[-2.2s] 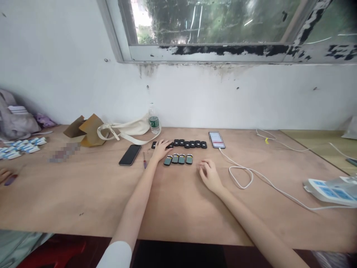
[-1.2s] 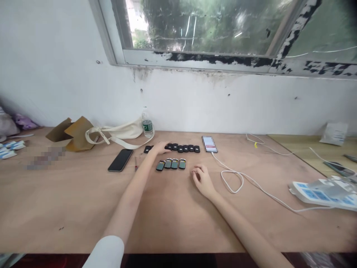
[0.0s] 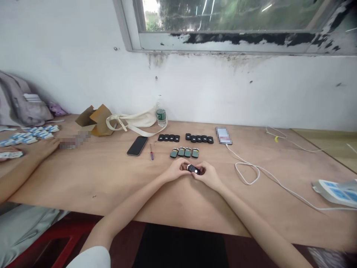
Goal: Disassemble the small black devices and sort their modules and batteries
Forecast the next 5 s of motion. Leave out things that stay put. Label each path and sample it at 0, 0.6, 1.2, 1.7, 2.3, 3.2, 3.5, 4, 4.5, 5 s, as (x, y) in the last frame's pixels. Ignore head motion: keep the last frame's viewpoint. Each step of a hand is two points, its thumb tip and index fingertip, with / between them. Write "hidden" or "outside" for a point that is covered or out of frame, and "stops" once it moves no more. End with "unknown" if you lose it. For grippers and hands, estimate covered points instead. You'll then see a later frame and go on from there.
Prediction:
black device casing: (194, 170) (192, 168) (193, 169) (194, 169) (194, 168) (194, 167) (197, 167) (202, 165) (202, 165) (189, 134)
left hand: (192, 174)/(191, 165) (194, 170)/(194, 162) (195, 168)/(194, 162) (196, 174)/(197, 162) (196, 176)/(196, 161) (196, 175)/(195, 161) (195, 170)/(193, 157) (194, 171)/(193, 160) (191, 173)/(191, 164) (187, 160)/(187, 166)
right hand: (193, 173)/(195, 170) (192, 172)/(191, 168) (194, 168)/(192, 165) (195, 167)/(192, 165) (196, 170)/(192, 165) (195, 169)/(193, 164) (199, 165)/(196, 162) (205, 160)/(200, 159) (204, 160)/(199, 160) (189, 128)/(189, 133)

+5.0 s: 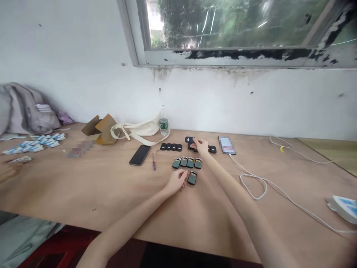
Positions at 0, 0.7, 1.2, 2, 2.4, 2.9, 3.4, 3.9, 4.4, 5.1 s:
black device casing: (192, 144) (185, 147) stops
gray-green device module: (192, 178) (192, 178) (192, 178) (209, 168) (206, 165) stops
black device casing: (188, 139) (192, 138) (194, 138) (223, 164) (210, 172) (195, 175) (197, 176) stops
left hand: (189, 171)/(189, 177) (185, 172)/(187, 178) (186, 176)/(188, 173) (210, 175)/(213, 171) (202, 172)/(207, 170) (196, 179)/(197, 178) (199, 184)/(197, 179) (200, 182)/(198, 179) (197, 177)/(198, 176) (194, 173)/(197, 175)
right hand: (192, 138)/(192, 142) (188, 143)/(189, 139) (191, 142)/(192, 134) (219, 167)/(225, 159) (208, 176)/(212, 164) (195, 181)/(195, 168) (198, 177)/(195, 174) (198, 175)/(196, 174) (197, 180)/(197, 174) (197, 179)/(198, 173)

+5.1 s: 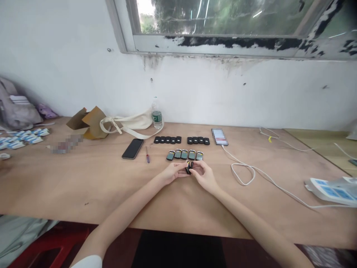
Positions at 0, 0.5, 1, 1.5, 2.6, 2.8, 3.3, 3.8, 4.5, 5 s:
black device casing: (190, 168) (191, 142) (184, 137) (185, 140) stops
gray-green device module: (187, 166) (186, 166) (186, 166) (186, 167) (206, 158) stops
black device casing: (206, 141) (206, 141) (206, 141) (206, 141) (206, 141) (207, 140) (193, 164) (190, 171) stops
left hand: (187, 164)/(191, 166) (182, 157)/(190, 165) (182, 157)/(190, 165) (182, 157)/(190, 164) (185, 161)/(191, 169) (185, 162)/(191, 169) (188, 165)/(192, 167) (193, 179)/(192, 172) (196, 177)/(192, 171) (195, 177)/(193, 170)
right hand: (190, 169)/(192, 164) (191, 141)/(192, 140) (182, 136)/(185, 137) (184, 146)/(182, 139) (207, 145)/(208, 135) (207, 144)/(205, 135) (193, 168)/(196, 154) (192, 171)/(190, 165) stops

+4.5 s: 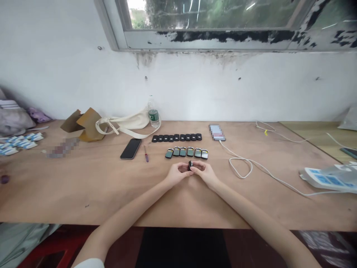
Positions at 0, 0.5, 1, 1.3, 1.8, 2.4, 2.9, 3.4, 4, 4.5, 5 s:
black device casing: (190, 165) (190, 165) (192, 166) (215, 152) (212, 157) stops
gray-green device module: hidden hidden (188, 163) (188, 164) (189, 166) (198, 153) hidden hidden (204, 137) stops
small black device: (199, 137) (199, 137) (199, 137) (199, 137) (199, 137) (199, 137) (199, 137) (195, 142) (189, 167) stops
left hand: (195, 173)/(191, 167) (195, 173)/(192, 167) (191, 169)/(191, 165) (187, 166)/(191, 166) (187, 166)/(192, 166) (187, 163)/(194, 165) (188, 166)/(194, 166) (186, 162)/(191, 162) (194, 177)/(192, 167) (194, 173)/(192, 166) (194, 172)/(192, 167)
right hand: (190, 168)/(190, 163) (190, 168)/(190, 164) (195, 163)/(193, 160) (213, 150)/(215, 146) (215, 150)/(215, 151) (195, 157)/(196, 143) (201, 142)/(198, 131) (195, 147)/(194, 134) (190, 167)/(188, 163) (191, 167)/(190, 163) (192, 166)/(191, 163)

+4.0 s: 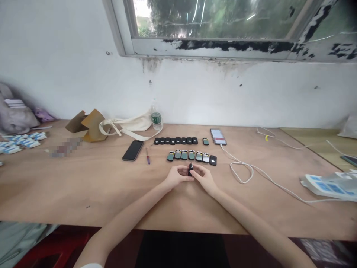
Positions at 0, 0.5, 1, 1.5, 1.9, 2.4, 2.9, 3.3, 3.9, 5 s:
left hand: (195, 180)/(193, 170) (195, 176)/(193, 170) (195, 176)/(193, 170) (195, 175)/(193, 170) (189, 167)/(193, 168) (191, 170)/(193, 172) (192, 169)/(191, 163) (188, 164)/(190, 166) (194, 176)/(193, 165) (196, 177)/(194, 172)

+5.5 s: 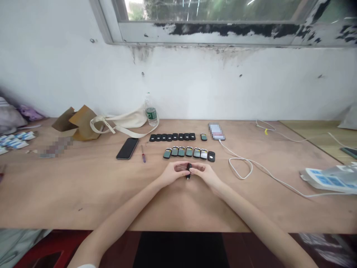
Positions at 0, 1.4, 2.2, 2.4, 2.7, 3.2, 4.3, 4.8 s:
left hand: (191, 173)/(191, 163) (184, 163)/(187, 162) (184, 165)/(189, 172) (184, 164)/(190, 168) (180, 159)/(188, 161) stops
right hand: (190, 169)/(187, 165) (190, 170)/(187, 165) (189, 169)/(187, 167) (190, 165)/(189, 168) (194, 162)/(192, 165) (193, 165)/(191, 165) (191, 173)/(187, 165) (191, 173)/(187, 165)

